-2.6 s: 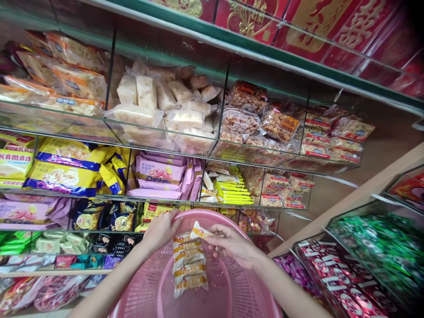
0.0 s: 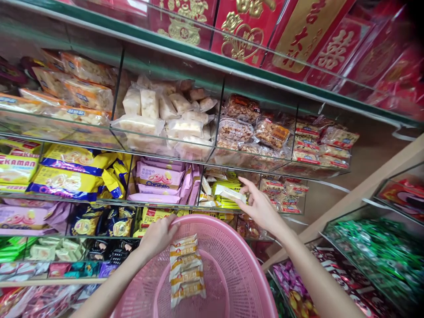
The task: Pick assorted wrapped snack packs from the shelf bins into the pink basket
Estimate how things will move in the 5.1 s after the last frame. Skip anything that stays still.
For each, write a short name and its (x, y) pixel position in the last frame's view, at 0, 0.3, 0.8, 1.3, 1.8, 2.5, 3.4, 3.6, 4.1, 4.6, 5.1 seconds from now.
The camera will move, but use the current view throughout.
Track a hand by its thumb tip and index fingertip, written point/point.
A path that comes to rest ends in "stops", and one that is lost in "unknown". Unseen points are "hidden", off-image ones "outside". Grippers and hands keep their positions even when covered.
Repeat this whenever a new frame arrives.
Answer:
pink plastic basket: (195, 276) (194, 285) (191, 286) (191, 285) (190, 285) (191, 283) (196, 276) (195, 273) (194, 271) (193, 284) (191, 290)
white and orange snack pack: (232, 195) (218, 229) (202, 236) (203, 232) (204, 237) (178, 239) (187, 237) (185, 237) (186, 234) (186, 240) (184, 243)
white and orange snack pack: hidden hidden hidden hidden hidden hidden (206, 183) (206, 183) (215, 198) (199, 231) (188, 265)
left hand: (178, 222)/(178, 223) (179, 222)/(178, 223) (177, 223)/(176, 223) (175, 224)/(175, 222) (175, 224)/(175, 223) (168, 221)/(175, 225) (171, 220)/(177, 224) (171, 218)/(175, 223) (178, 211)/(177, 229) (181, 219)/(178, 233) (179, 219)/(177, 234)
right hand: (237, 200)/(237, 179) (226, 234)/(220, 223) (212, 237)/(205, 240) (210, 237)/(206, 225) (211, 237)/(211, 212) (185, 239)/(171, 228) (209, 185)/(211, 180) (204, 188)/(207, 181) (220, 199)/(218, 195) (208, 229)/(199, 223) (197, 253)/(197, 250)

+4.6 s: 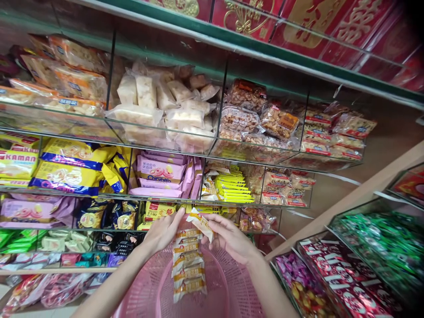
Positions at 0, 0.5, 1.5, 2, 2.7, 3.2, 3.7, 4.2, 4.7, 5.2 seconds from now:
pink plastic basket: (196, 276) (194, 282) (196, 272) (200, 263) (198, 260) (198, 262) (198, 263) (198, 269) (198, 275) (199, 275)
white and orange snack pack: (201, 224) (191, 258) hidden hidden hidden hidden hidden hidden hidden hidden
white and orange snack pack: hidden hidden hidden hidden hidden (212, 177) (212, 176) (228, 200) (184, 246) hidden
left hand: (183, 212)/(181, 226) (181, 213)/(180, 227) (184, 211)/(182, 225) (182, 210)/(182, 222) (176, 212)/(177, 217) (176, 211)/(178, 220) (178, 212)/(179, 217) (181, 211)/(180, 226) stops
right hand: (210, 223)/(201, 217) (200, 246)/(200, 243) unknown

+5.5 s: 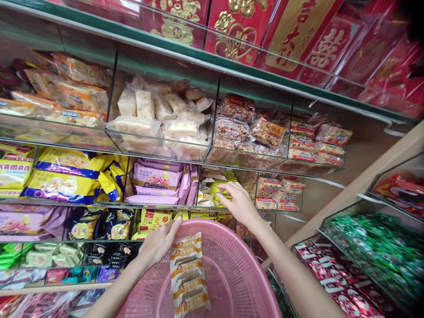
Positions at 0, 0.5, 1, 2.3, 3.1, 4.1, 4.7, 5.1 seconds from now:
pink plastic basket: (197, 280) (196, 273) (198, 271) (201, 275) (199, 274) (200, 272) (202, 274) (199, 280)
white and orange snack pack: hidden (204, 192) (216, 181) (191, 238) hidden hidden hidden hidden
white and orange snack pack: hidden hidden hidden hidden (207, 200) (209, 196) (213, 231) (203, 235)
left hand: (181, 219)/(180, 233) (178, 219)/(177, 233) (181, 216)/(180, 231) (184, 217)/(182, 229) (180, 217)/(179, 230) (180, 219)/(179, 224) (187, 217)/(184, 226) (186, 227)/(182, 229)
right hand: (220, 196)/(217, 193) (201, 201)/(200, 194) (217, 181)/(217, 177) (199, 238)/(197, 226) (208, 198)/(206, 197) (204, 195)/(205, 199) (230, 226)/(224, 228) (218, 235)/(212, 233)

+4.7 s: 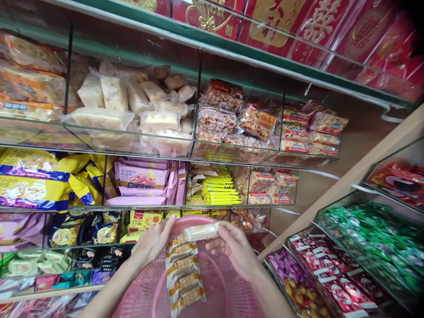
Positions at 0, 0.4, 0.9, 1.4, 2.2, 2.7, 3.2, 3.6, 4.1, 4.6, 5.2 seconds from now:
pink plastic basket: (191, 277) (189, 283) (187, 287) (187, 288) (189, 294) (190, 297) (191, 297) (191, 293) (190, 282) stops
white and orange snack pack: (201, 232) (192, 236) (189, 242) (189, 248) (187, 260) (187, 293) (185, 298) (182, 299) (180, 277) hidden hidden
left hand: (175, 218)/(174, 228) (175, 229)/(172, 231) (176, 229)/(171, 235) (176, 229)/(171, 234) (179, 232)/(174, 235) (181, 232)/(176, 237) (183, 233)/(176, 240) (182, 233)/(176, 240) (176, 233)/(172, 237) (172, 235)/(170, 238) (172, 233)/(169, 238)
right hand: (219, 227)/(213, 229) (207, 237)/(202, 234) (198, 247)/(196, 238) (201, 258)/(195, 236) (199, 267)/(192, 247) (199, 299)/(187, 286) (197, 304)/(192, 292) (194, 307)/(192, 296) (190, 279)/(196, 265) (203, 191)/(201, 187) (191, 186)/(192, 187)

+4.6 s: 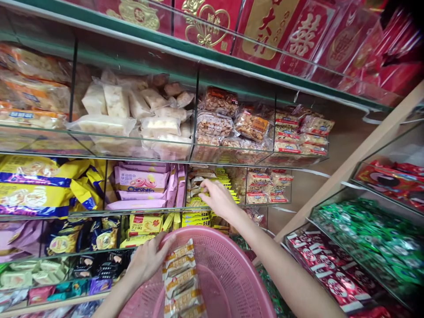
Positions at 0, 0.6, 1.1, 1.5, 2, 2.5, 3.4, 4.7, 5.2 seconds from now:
pink plastic basket: (192, 283) (195, 282) (193, 279) (193, 278) (193, 280) (193, 281) (190, 296) (186, 304) (187, 303)
white and orange snack pack: hidden hidden hidden hidden hidden (216, 180) (239, 204) (171, 275) (171, 282)
right hand: (202, 192)/(201, 188) (190, 188)/(192, 189) (207, 178)/(209, 172) (208, 178)/(210, 173) (208, 180)/(211, 176) (216, 183)/(216, 179) (239, 200)/(237, 192) (170, 289)/(167, 279) (180, 290)/(174, 273)

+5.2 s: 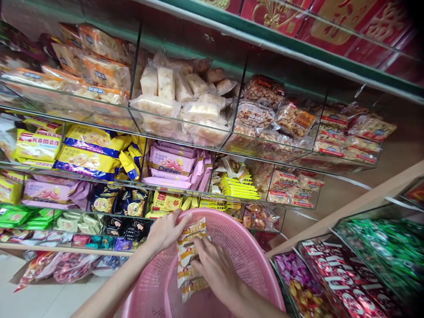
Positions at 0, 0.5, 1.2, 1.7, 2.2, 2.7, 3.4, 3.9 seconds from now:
pink plastic basket: (203, 272) (202, 265) (205, 255) (206, 257) (205, 266) stops
white and orange snack pack: (189, 253) (193, 244) hidden hidden hidden hidden hidden hidden
white and orange snack pack: hidden hidden (242, 168) (245, 180) (223, 223) (214, 261) (202, 265) (199, 262)
left hand: (189, 214)/(184, 221) (191, 213)/(185, 217) (190, 211)/(185, 213) (194, 210)/(188, 213) (194, 212)/(186, 216) stops
right hand: (197, 261)/(192, 246) (200, 243)/(200, 227) (240, 168)/(245, 168) (247, 186)/(251, 172) (222, 217)/(222, 217) (211, 260)/(211, 244) (209, 256)/(208, 260) (209, 249)/(206, 259)

